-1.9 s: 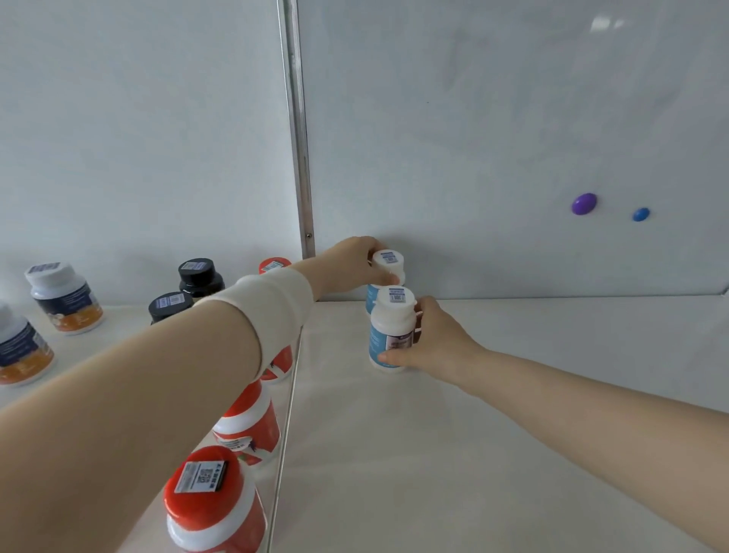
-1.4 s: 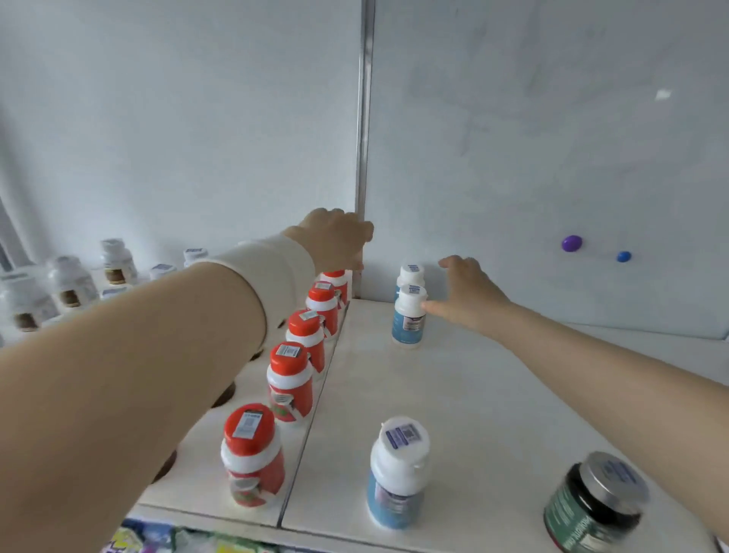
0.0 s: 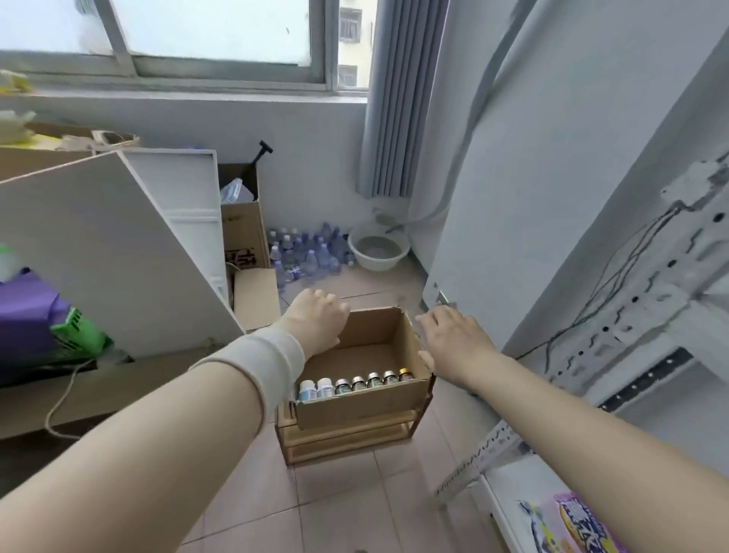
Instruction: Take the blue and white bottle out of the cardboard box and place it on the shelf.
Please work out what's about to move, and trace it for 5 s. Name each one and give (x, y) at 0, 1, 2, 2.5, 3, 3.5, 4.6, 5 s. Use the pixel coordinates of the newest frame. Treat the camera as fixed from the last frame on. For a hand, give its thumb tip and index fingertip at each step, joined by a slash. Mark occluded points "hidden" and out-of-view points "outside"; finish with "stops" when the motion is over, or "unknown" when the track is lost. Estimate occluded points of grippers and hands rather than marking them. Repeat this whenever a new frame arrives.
blue and white bottle: (308, 391) (308, 391) (315, 333) (343, 280) (515, 327) hidden hidden hidden
blue and white bottle: (326, 389) (326, 389) (336, 359) (368, 322) (517, 428) hidden hidden hidden
left hand: (341, 330)/(341, 301) (311, 379)/(308, 368) (318, 338)/(317, 330) (345, 279)/(349, 277) (526, 317)/(543, 329) unknown
right hand: (414, 346)/(419, 313) (318, 378)/(327, 361) (333, 366)/(336, 348) (364, 323)/(367, 322) (514, 417)/(521, 427) unknown

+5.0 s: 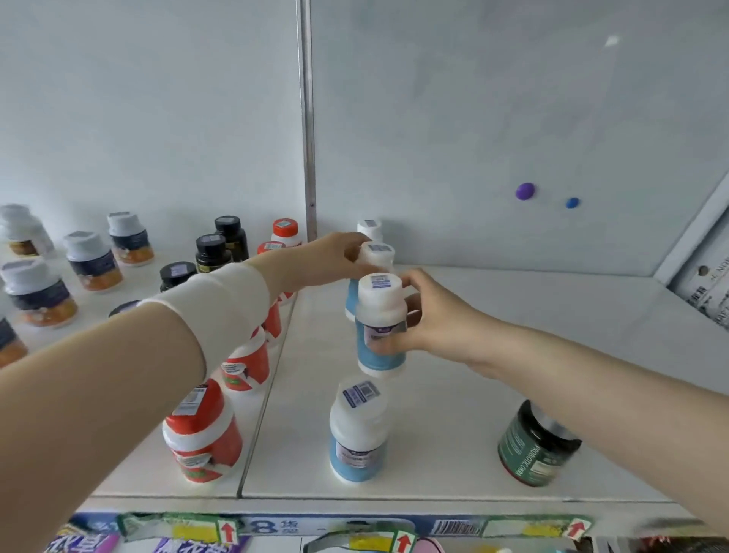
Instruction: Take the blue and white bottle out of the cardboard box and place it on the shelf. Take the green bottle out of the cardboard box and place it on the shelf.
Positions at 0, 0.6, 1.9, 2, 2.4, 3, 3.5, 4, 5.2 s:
blue and white bottle: (367, 279) (370, 284) (371, 298) stops
blue and white bottle: (380, 325) (360, 341) stops
left hand: (385, 268)/(378, 264) (382, 297)/(379, 276) outside outside unknown
right hand: (364, 342)/(378, 287) (347, 360)/(360, 298) outside outside unknown

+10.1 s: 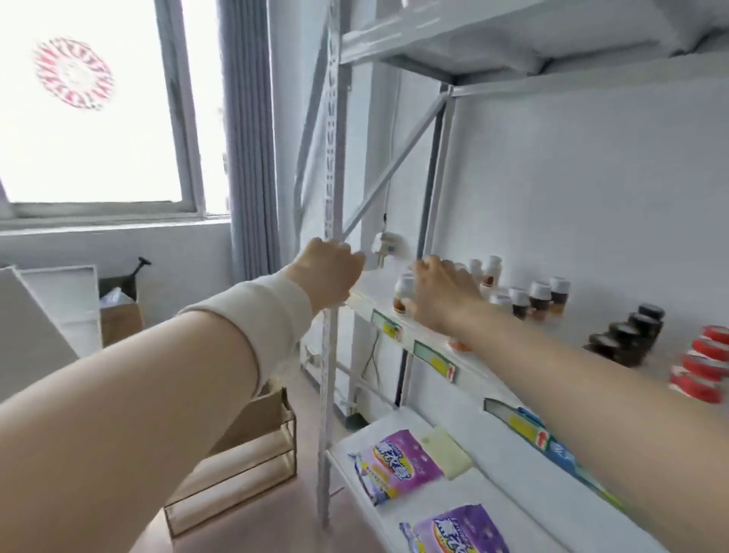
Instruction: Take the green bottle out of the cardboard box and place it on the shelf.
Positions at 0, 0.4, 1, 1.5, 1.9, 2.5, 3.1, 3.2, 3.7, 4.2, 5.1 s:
green bottle with silver cap: hidden hidden (236, 405) (236, 405) (239, 412) (228, 402) (208, 333) (212, 326) (261, 305) (352, 398) outside
green bottle with silver cap: hidden hidden (249, 401) (249, 401) (250, 405) (247, 397) (231, 330) (229, 325) (257, 320) (315, 452) outside
left hand: (349, 276)/(357, 251) (181, 305)/(186, 288) (182, 357)/(180, 352) (218, 389)/(213, 392) (240, 402)/(230, 414) (225, 394)/(223, 404) (208, 323)/(216, 331) (213, 316)/(220, 325) (273, 293)/(275, 301) (378, 368)/(376, 393) outside
right hand: (409, 292)/(414, 266) (229, 313)/(237, 291) (240, 351)/(244, 344) (246, 379)/(251, 376) (245, 405)/(250, 398) (241, 399)/(242, 393) (225, 324)/(235, 338) (226, 318)/(234, 333) (253, 314)/(275, 329) (311, 442)/(364, 463) outside

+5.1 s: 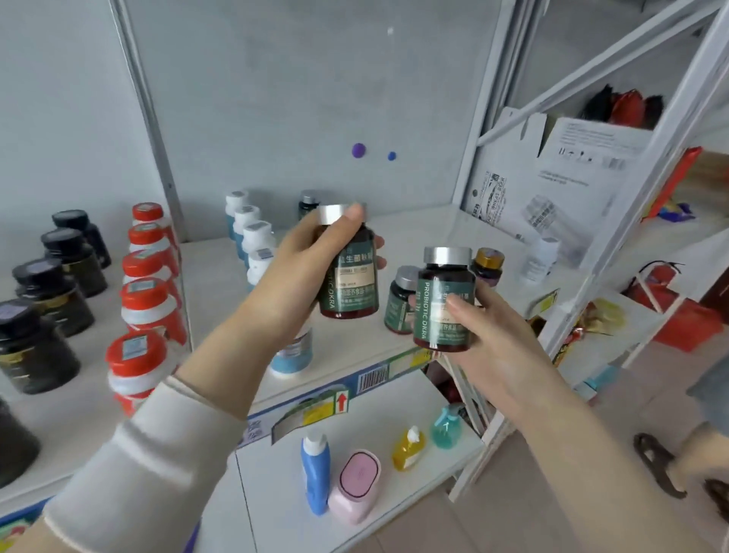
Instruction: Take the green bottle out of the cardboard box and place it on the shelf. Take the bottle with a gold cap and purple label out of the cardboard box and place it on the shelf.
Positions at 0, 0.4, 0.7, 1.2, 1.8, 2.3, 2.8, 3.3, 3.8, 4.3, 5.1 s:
green bottle with silver cap: (347, 262) (375, 199) (352, 227) (351, 244) stops
green bottle with silver cap: (444, 299) (437, 207) (392, 225) (375, 263) (377, 267) stops
left hand: (360, 208)/(371, 224) (397, 156)/(391, 166) (368, 206)/(363, 203) (367, 236)/(356, 230) (369, 232)/(351, 213) (264, 227)/(246, 192) unknown
right hand: (444, 298)/(428, 268) (436, 212)/(424, 189) (391, 233)/(383, 205) (376, 273)/(368, 243) (385, 270)/(376, 245) (329, 242)/(319, 222) unknown

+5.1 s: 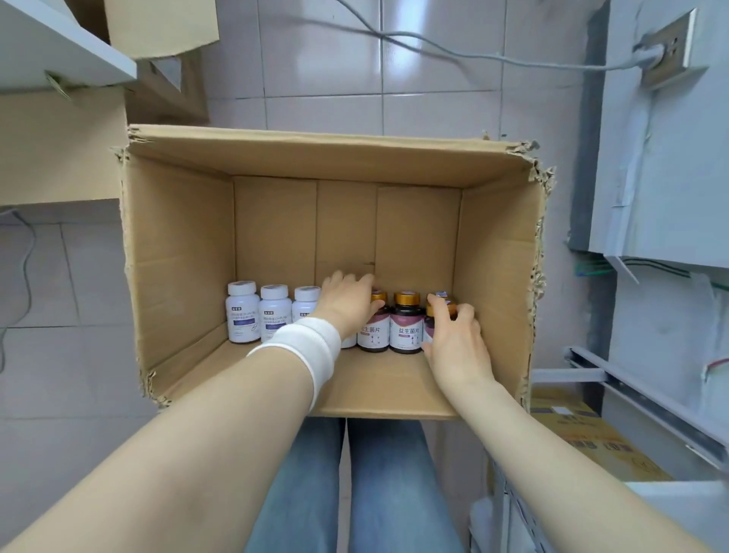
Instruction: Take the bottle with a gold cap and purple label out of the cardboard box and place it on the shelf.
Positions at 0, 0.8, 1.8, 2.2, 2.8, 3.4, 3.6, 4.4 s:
gold-capped bottle with purple label: (374, 324) (362, 384) hidden hidden hidden hidden hidden hidden
gold-capped bottle with purple label: (439, 327) (518, 439) hidden hidden hidden hidden hidden hidden
left hand: (381, 294)/(369, 279) (339, 285)/(375, 273) unknown
right hand: (432, 332)/(436, 288) (502, 480)/(540, 398) unknown

